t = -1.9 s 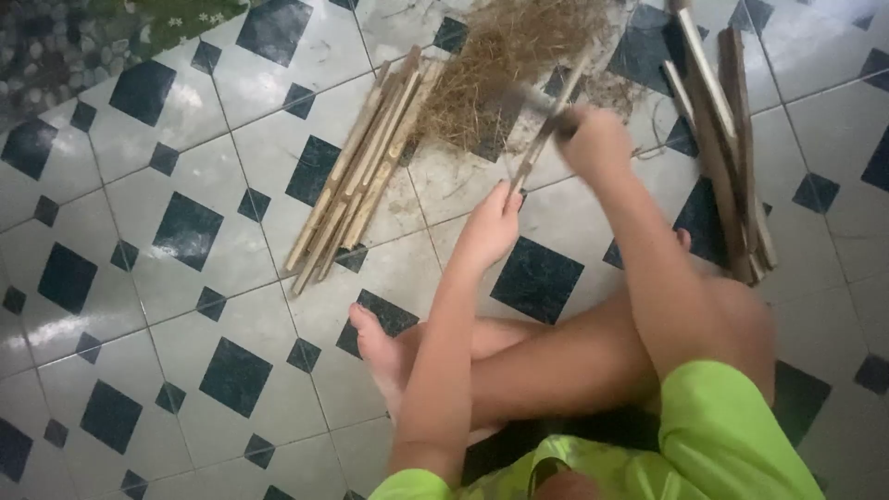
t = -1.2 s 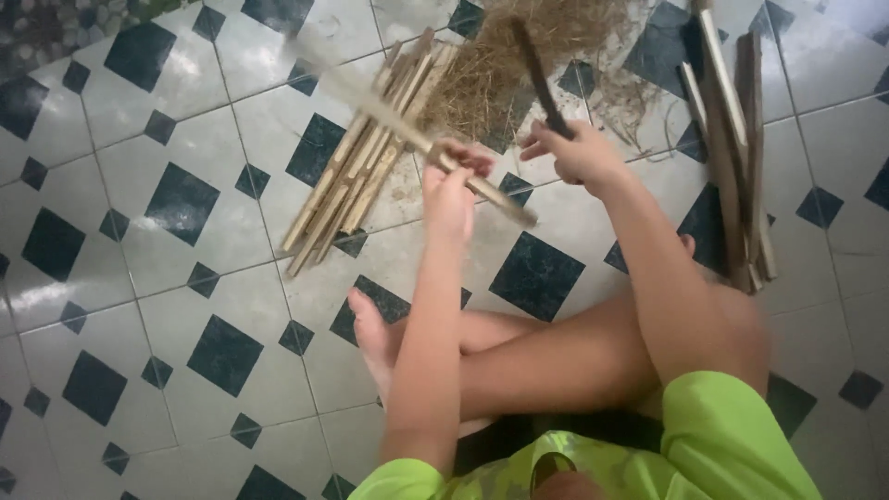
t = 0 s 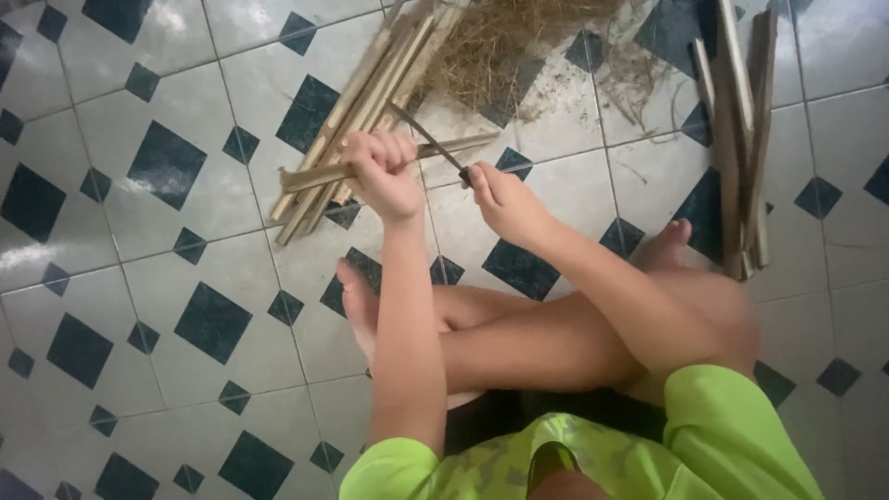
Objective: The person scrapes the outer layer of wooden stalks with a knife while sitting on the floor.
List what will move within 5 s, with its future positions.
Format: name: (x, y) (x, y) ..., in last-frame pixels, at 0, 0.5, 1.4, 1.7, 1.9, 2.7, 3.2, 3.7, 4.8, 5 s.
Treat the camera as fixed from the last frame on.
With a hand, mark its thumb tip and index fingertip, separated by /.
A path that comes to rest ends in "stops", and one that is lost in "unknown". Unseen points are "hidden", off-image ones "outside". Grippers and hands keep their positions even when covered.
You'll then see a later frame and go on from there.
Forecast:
split wooden stalk: (389, 160) (397, 166) (383, 166) (379, 167) (376, 169) (413, 167) (425, 173) (411, 171) (404, 167) (393, 170)
dark-handled knife: (433, 143) (457, 148) (493, 153) (459, 145) (460, 150) (527, 153) (506, 159) (456, 157) (446, 158) (487, 166)
left hand: (344, 133)/(376, 171) (372, 134)/(390, 175) (359, 131)/(376, 174) (346, 137)/(367, 173) (337, 141)/(359, 178) (399, 141)/(402, 182) (433, 159)/(425, 194) (407, 152)/(402, 188) (386, 132)/(399, 171) (351, 135)/(378, 177)
right hand: (473, 166)/(472, 190) (478, 156)/(482, 189) (518, 172)/(522, 196) (493, 157)/(497, 195) (496, 163)/(497, 195) (547, 163)/(550, 195) (535, 170)/(537, 198) (489, 180)/(497, 216) (467, 188)/(469, 194) (511, 179)/(512, 207)

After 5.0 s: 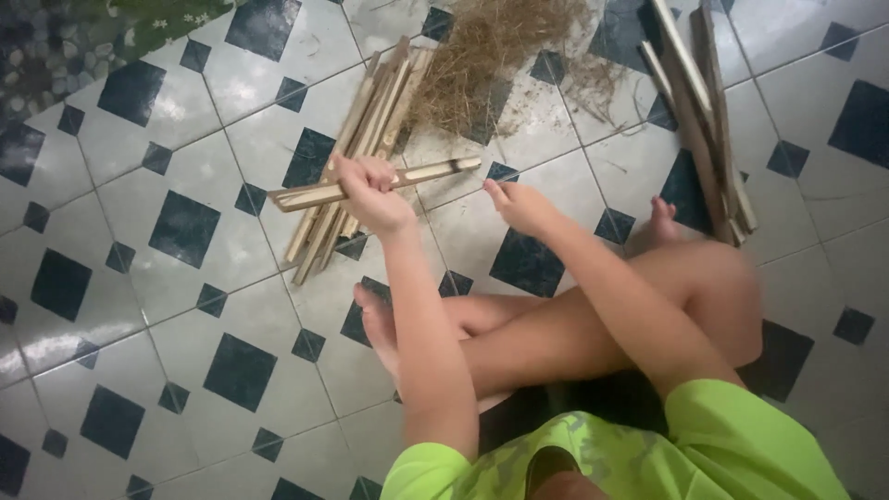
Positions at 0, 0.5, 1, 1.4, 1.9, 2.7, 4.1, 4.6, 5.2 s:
split wooden stalk: (378, 182) (389, 185) (404, 186) (395, 196) (376, 194) (380, 188) (349, 196) (345, 197) (345, 203)
dark-handled knife: (468, 172) (440, 182) (451, 183) (461, 191) (498, 206) (440, 173) (430, 186) (473, 191) (469, 155)
left hand: (336, 156)/(365, 191) (348, 160)/(368, 197) (367, 164)/(383, 198) (364, 170)/(380, 208) (349, 160)/(372, 201) (383, 160)/(397, 197) (315, 166)/(332, 206) (311, 168)/(329, 205) (286, 212)/(335, 206)
right hand: (491, 181)/(497, 208) (464, 196)/(477, 226) (484, 202)/(498, 229) (484, 208)/(494, 218) (519, 221)/(527, 224) (460, 188)/(466, 213) (455, 203)/(470, 222) (495, 205)/(509, 223) (493, 165)/(512, 192)

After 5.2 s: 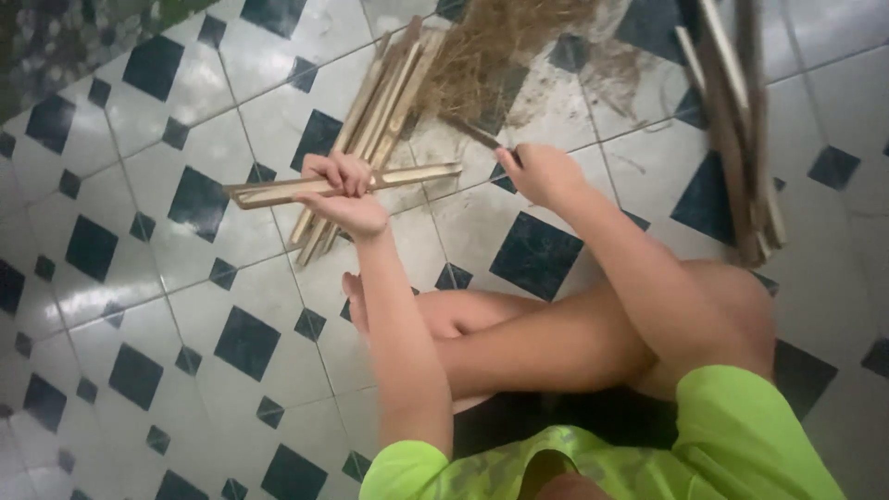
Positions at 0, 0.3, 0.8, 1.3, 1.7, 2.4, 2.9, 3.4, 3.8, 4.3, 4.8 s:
split wooden stalk: (344, 183) (326, 165) (330, 159) (334, 169) (348, 172) (348, 170) (338, 178) (342, 178) (342, 176) (333, 181) (327, 181)
dark-handled knife: (481, 136) (423, 132) (417, 159) (416, 158) (398, 155) (410, 162) (409, 157) (413, 158) (425, 151) (415, 157) (417, 157)
left hand: (282, 191)/(335, 186) (258, 189)/(310, 163) (296, 153)/(322, 152) (285, 172)/(327, 165) (309, 179)/(354, 172) (301, 178)/(350, 169) (283, 183)/(333, 178) (293, 183)/(344, 175) (296, 187)/(353, 182) (277, 171)/(341, 192) (290, 163)/(347, 188)
right hand: (505, 149)/(524, 179) (457, 154)/(467, 182) (438, 171)/(449, 201) (440, 169)/(459, 207) (433, 169)/(457, 208) (437, 175)/(456, 204) (440, 175)/(458, 207) (439, 169)/(451, 203) (442, 175)/(460, 188) (440, 189)/(454, 197) (439, 187)/(453, 198)

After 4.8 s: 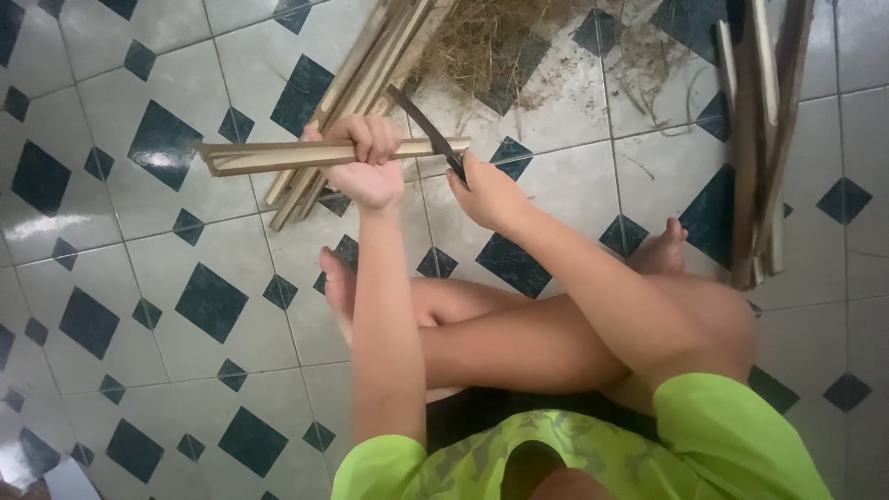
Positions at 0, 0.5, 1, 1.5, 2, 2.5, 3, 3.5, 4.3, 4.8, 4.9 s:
left hand: (297, 129)/(357, 162) (309, 126)/(367, 161) (313, 125)/(369, 162) (313, 123)/(369, 162) (315, 122)/(369, 163) (318, 123)/(371, 163) stops

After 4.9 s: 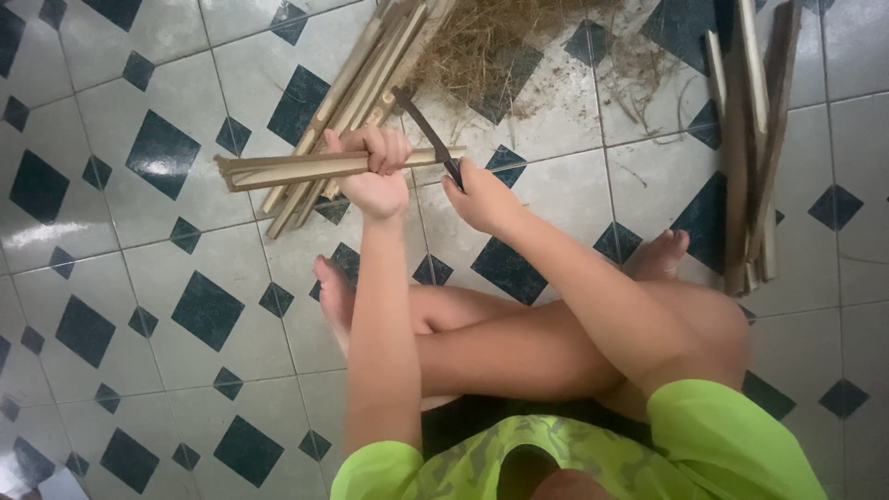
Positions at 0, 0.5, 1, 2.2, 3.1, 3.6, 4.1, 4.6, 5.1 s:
split wooden stalk: (342, 164) (342, 164) (343, 164) (345, 166) (296, 162) (305, 153) (322, 155) (341, 167) (318, 171)
dark-handled knife: (433, 139) (434, 139) (434, 139) (437, 141) (481, 164) (502, 114) (495, 151) (482, 143) (472, 139)
left hand: (320, 128)/(369, 172) (320, 128)/(367, 172) (322, 130)/(368, 171) (322, 132)/(373, 173) (258, 147)/(327, 174) (278, 140)/(342, 166) (299, 132)/(354, 164) (344, 144)/(374, 150) (333, 177)/(365, 144)
right hand: (447, 178)/(461, 187) (447, 178)/(460, 187) (448, 179)/(462, 187) (450, 179)/(461, 184) (501, 176)/(525, 178) (533, 146)/(553, 145) (522, 170)/(542, 175) (505, 166)/(527, 172) (480, 156)/(493, 173)

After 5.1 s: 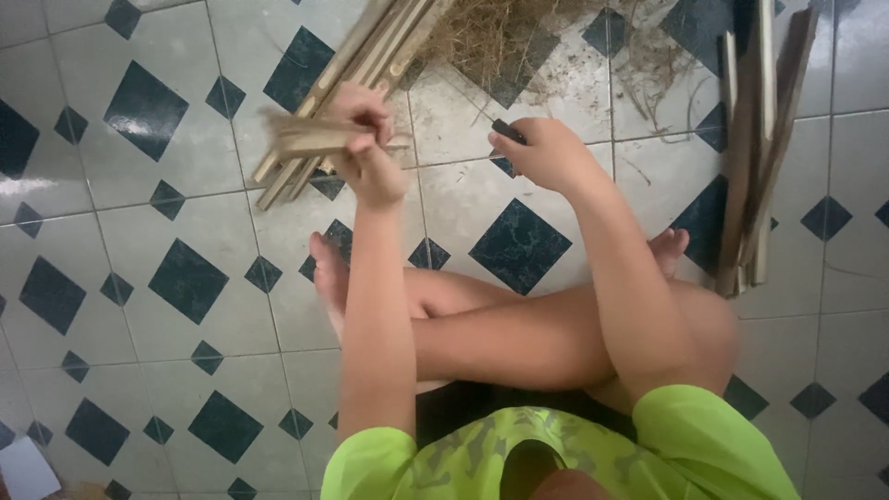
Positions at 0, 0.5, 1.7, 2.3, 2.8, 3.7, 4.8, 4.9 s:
split wooden stalk: (338, 137) (339, 120) (305, 121) (293, 118) (283, 131) stops
dark-handled knife: (489, 119) (483, 104) (395, 137) (411, 140) (393, 135) (402, 129) (408, 144) (423, 140)
left hand: (356, 145)/(387, 113) (346, 131)/(385, 101) (284, 94)/(312, 126) (262, 92)/(295, 128) (247, 107)/(289, 144) (256, 106)/(287, 139) (234, 104)/(276, 130) (233, 102)/(270, 138)
right hand: (497, 138)/(507, 157) (492, 127)/(504, 149) (418, 156)/(432, 186) (428, 152)/(445, 193) (426, 162)/(442, 200) (434, 158)/(442, 197) (427, 159)/(438, 187) (442, 157)/(458, 187)

